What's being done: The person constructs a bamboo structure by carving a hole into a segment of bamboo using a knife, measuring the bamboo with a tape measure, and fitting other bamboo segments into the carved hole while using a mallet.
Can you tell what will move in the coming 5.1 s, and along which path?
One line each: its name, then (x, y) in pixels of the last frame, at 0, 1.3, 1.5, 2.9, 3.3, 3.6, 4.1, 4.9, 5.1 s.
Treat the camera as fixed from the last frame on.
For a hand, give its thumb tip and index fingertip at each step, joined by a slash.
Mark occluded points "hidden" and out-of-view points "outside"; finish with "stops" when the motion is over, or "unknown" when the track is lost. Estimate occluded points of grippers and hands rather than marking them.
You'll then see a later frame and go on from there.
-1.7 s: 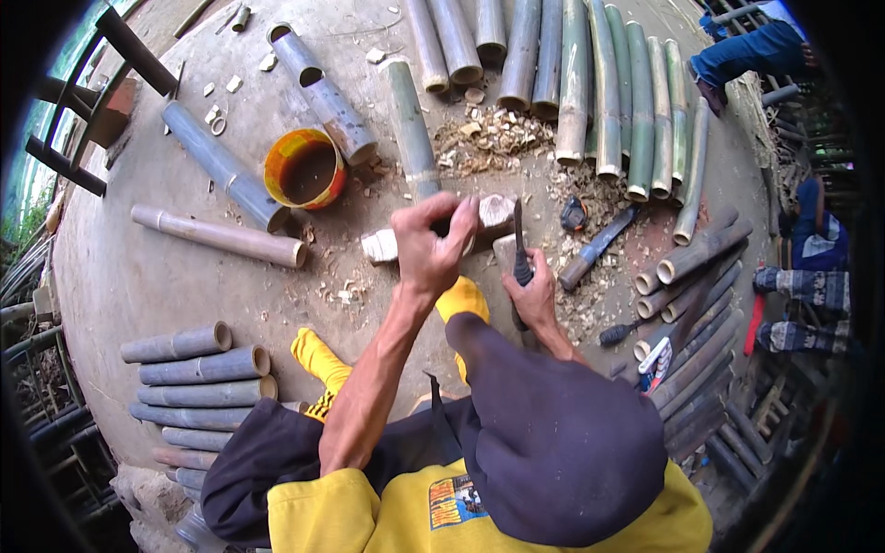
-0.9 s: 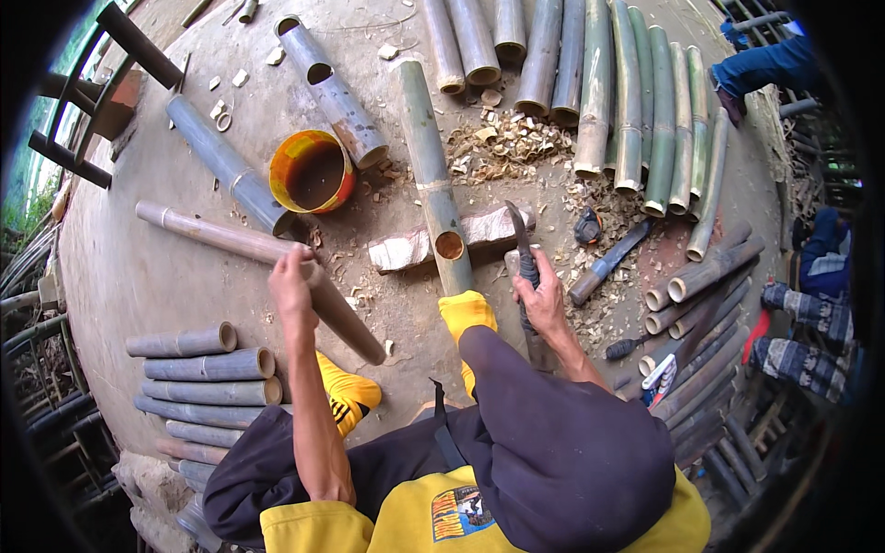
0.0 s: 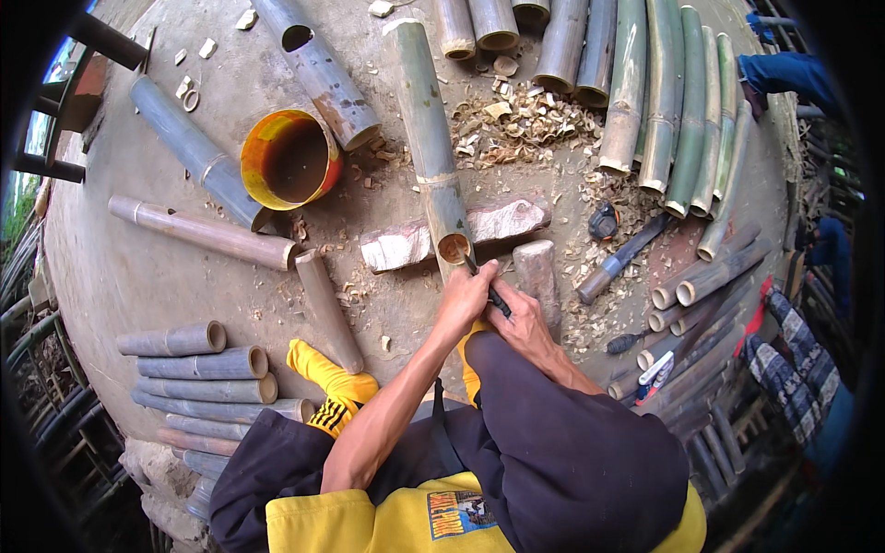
curved knife with black handle: (487, 286) (487, 262) (477, 259) (385, 195) (380, 256) (463, 262) (502, 261) (499, 265) (487, 253)
left hand: (496, 263)/(486, 283) (494, 251)/(508, 255) (480, 246)/(500, 247) (356, 240)/(362, 224) (365, 317)/(368, 298) (495, 315)/(473, 290) (497, 252)/(517, 240) (499, 264)/(504, 277) (483, 250)/(501, 243)
right hand: (491, 308)/(489, 275) (515, 286)/(504, 251) (507, 269)/(495, 242) (399, 258)/(385, 223) (396, 307)/(379, 283) (500, 293)/(498, 224) (556, 268)/(508, 247) (512, 300)/(501, 258) (519, 267)/(487, 240)

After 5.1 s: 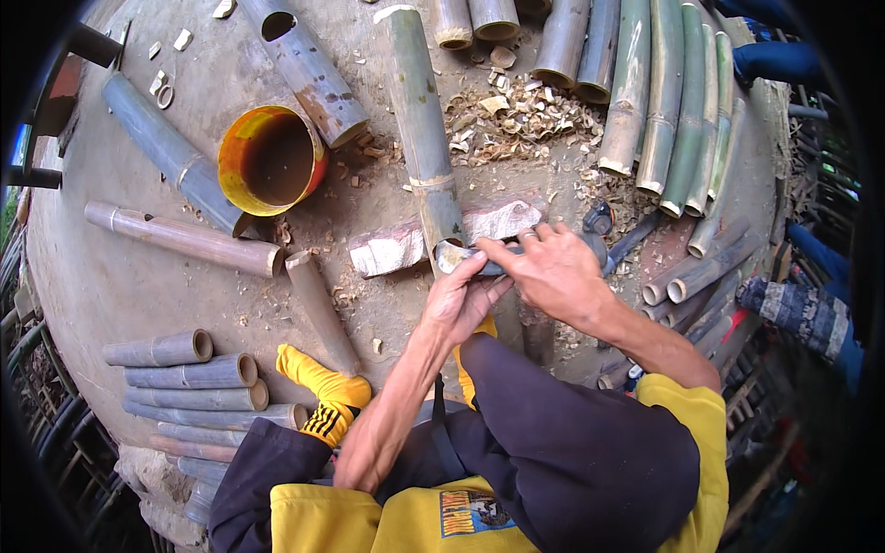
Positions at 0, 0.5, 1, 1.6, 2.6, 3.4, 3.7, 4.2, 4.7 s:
curved knife with black handle: (491, 263) (508, 250) (511, 313) (511, 313) (511, 313) (544, 259) (659, 268) (654, 315) (654, 315)
short brown bamboo tube: (321, 312) (313, 299) (371, 321) (434, 267) (425, 349) (475, 312) (480, 313) (459, 299) (650, 441)
long green bamboo with carved hole: (430, 177) (430, 177) (430, 177) (430, 177) (430, 177) (430, 177) (430, 177) (430, 177) (478, 295)
left hand: (483, 253)/(500, 244) (335, 308)/(297, 298) (347, 279)/(365, 254) (451, 268)/(428, 191) (475, 313)/(464, 267) (463, 321)/(438, 252) (464, 316)/(444, 251) (456, 290)/(453, 252) (562, 322)/(630, 288)
right hand: (519, 271)/(487, 242) (488, 263)/(513, 222) (420, 352)/(415, 289) (452, 289)/(454, 242) (404, 388)/(395, 280) (499, 258)/(543, 227) (629, 256)/(654, 250) (573, 287)/(595, 263) (576, 376)/(613, 321)

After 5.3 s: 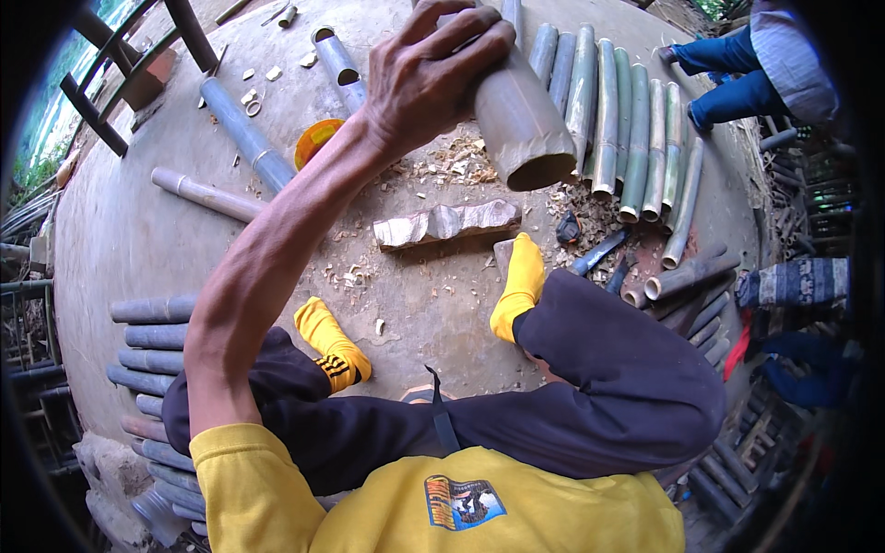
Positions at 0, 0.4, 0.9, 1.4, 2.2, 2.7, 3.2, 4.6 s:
short brown bamboo tube: (505, 100) (527, 133) (478, 126) (493, 88) (494, 210) (497, 209) (482, 218) (476, 211)
long green bamboo with carved hole: (429, 11) outside (430, 20) (459, 17) (445, 208) (434, 185) stops
wooden block mallet: (506, 260) (506, 260) (506, 260) (506, 260) (506, 260) (519, 288) (557, 227) (508, 308)
left hand: (491, 77)/(514, 28) (498, 86)/(534, 52) (466, 100)/(498, 65) (495, 86)/(515, 43) (507, 229)/(497, 192) (536, 212)/(523, 182) (532, 222)/(520, 187) (483, 235)/(468, 193)
right hand: (561, 323)/(596, 271) (500, 288)/(533, 225) (487, 269)/(520, 205) (559, 326)/(607, 270) (568, 334)/(619, 278) (614, 321)/(673, 262) (551, 302)/(597, 234) (497, 334)/(508, 314)

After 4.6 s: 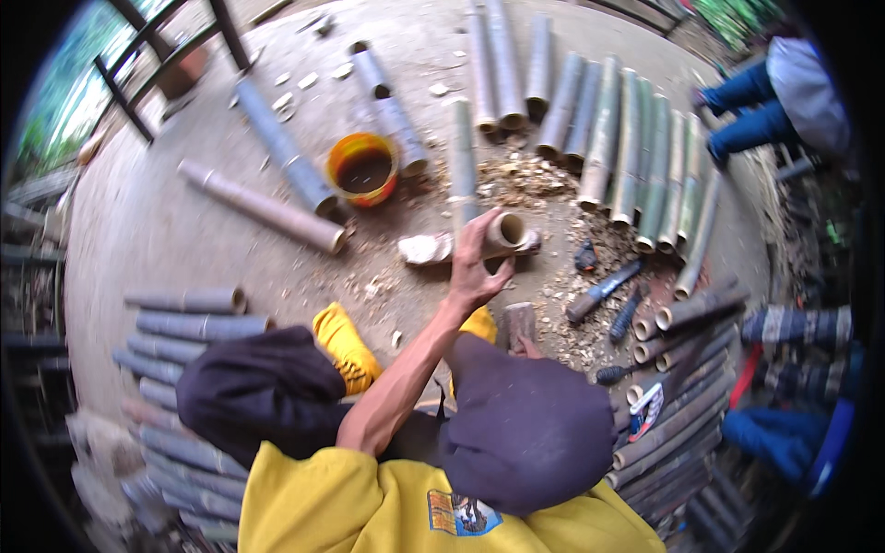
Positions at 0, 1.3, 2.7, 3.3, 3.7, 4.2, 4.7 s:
short brown bamboo tube: (498, 232) (369, 156) (484, 173) (490, 225) (500, 228) (500, 228) (522, 221)
long green bamboo with carved hole: (465, 198) (395, 118) (474, 180) (466, 210) (460, 199) stops
long pinkish-brown bamboo with hole: (261, 207) (261, 207) (251, 240) (257, 151) (318, 97) (662, 142) (574, 187)
left hand: (503, 256)/(492, 214) (414, 258)/(411, 251) (325, 257)/(324, 260) (357, 226)/(326, 215) (413, 227)/(381, 195) (512, 238)/(494, 165) (535, 245)/(532, 201)
right hand: (509, 354)/(521, 335) (451, 205)/(465, 172) (482, 280)/(487, 253) (469, 298)/(467, 287) (487, 287)/(498, 263) (616, 203)/(648, 131) (555, 292)/(592, 235)

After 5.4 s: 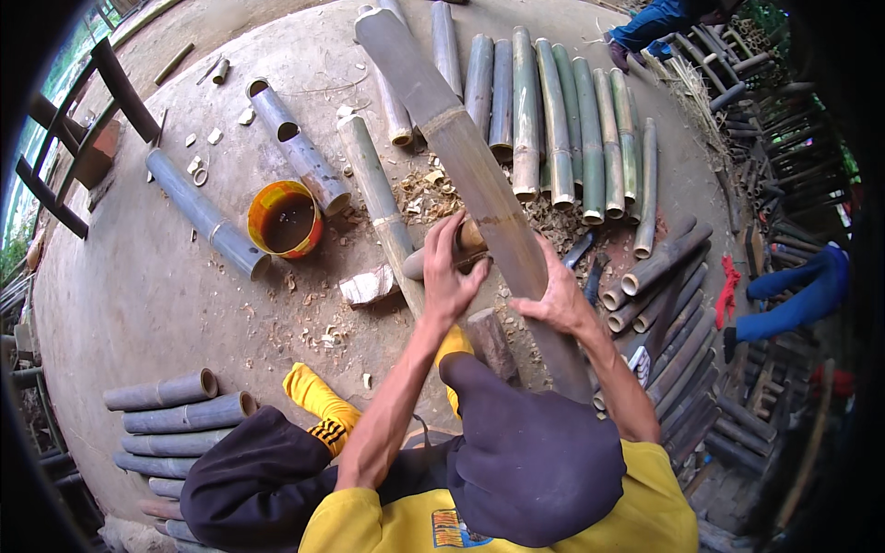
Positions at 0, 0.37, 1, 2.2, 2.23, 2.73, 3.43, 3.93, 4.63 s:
long pinkish-brown bamboo with hole: (491, 207) (489, 201) (486, 202) (481, 194) (479, 196) (474, 199) (477, 205) (481, 213) (493, 222)
left hand: (481, 260)/(455, 221) (525, 329)/(517, 287) (549, 335)/(529, 293) (564, 308)/(560, 268) (564, 311)/(561, 269) (580, 306)/(571, 267) (556, 312)/(547, 293) (449, 238)/(429, 230) (483, 136)/(461, 127)
right hand: (514, 300)/(530, 226) (504, 296)/(532, 226) (516, 158)/(559, 116) (493, 258)/(502, 193) (492, 260)/(502, 194) (497, 257)/(496, 193) (530, 173)/(567, 101) (626, 230)/(590, 233) (580, 352)/(537, 379)

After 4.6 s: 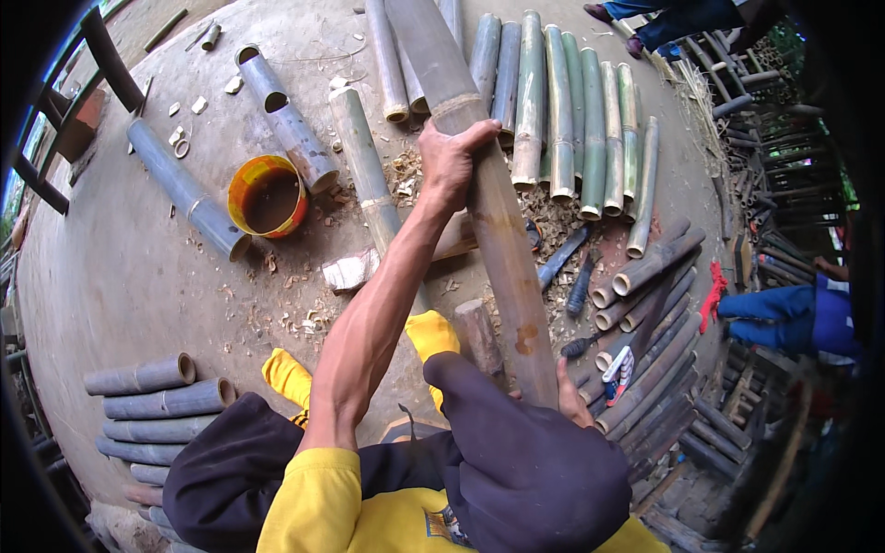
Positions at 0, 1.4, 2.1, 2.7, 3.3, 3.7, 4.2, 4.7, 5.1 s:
short brown bamboo tube: (454, 238) (454, 238) (454, 238) (454, 238) (454, 238) (370, 248) (74, 330) (145, 455) (169, 473)
long green bamboo with carved hole: (378, 205) (378, 205) (378, 205) (378, 205) (378, 205) (344, 219) (109, 347) (158, 489) (164, 485)
long pinkish-brown bamboo with hole: (495, 214) (464, 179) (467, 181) (471, 196) (468, 200) (393, 208) (112, 304) (164, 438) (170, 432)
long blue-gray bamboo segment: (187, 191) (187, 191) (187, 191) (187, 191) (187, 191) (187, 191) (187, 191) (184, 194) (193, 252)
left hand: (494, 123)/(469, 111) (532, 314)/(510, 278) (534, 310)/(514, 276) (518, 299)/(507, 277) (515, 283)/(497, 265) (485, 299)/(457, 264) (92, 283)/(106, 299) (171, 433)/(176, 445) (199, 441)/(170, 444)
right hand: (571, 351)/(525, 374) (664, 102)/(670, 68) (455, 173)/(495, 123) (595, 253)/(570, 254) (532, 369)/(499, 376) (514, 400)/(519, 359) (279, 279)/(283, 250) (239, 265)/(229, 221) (250, 329)/(265, 303)

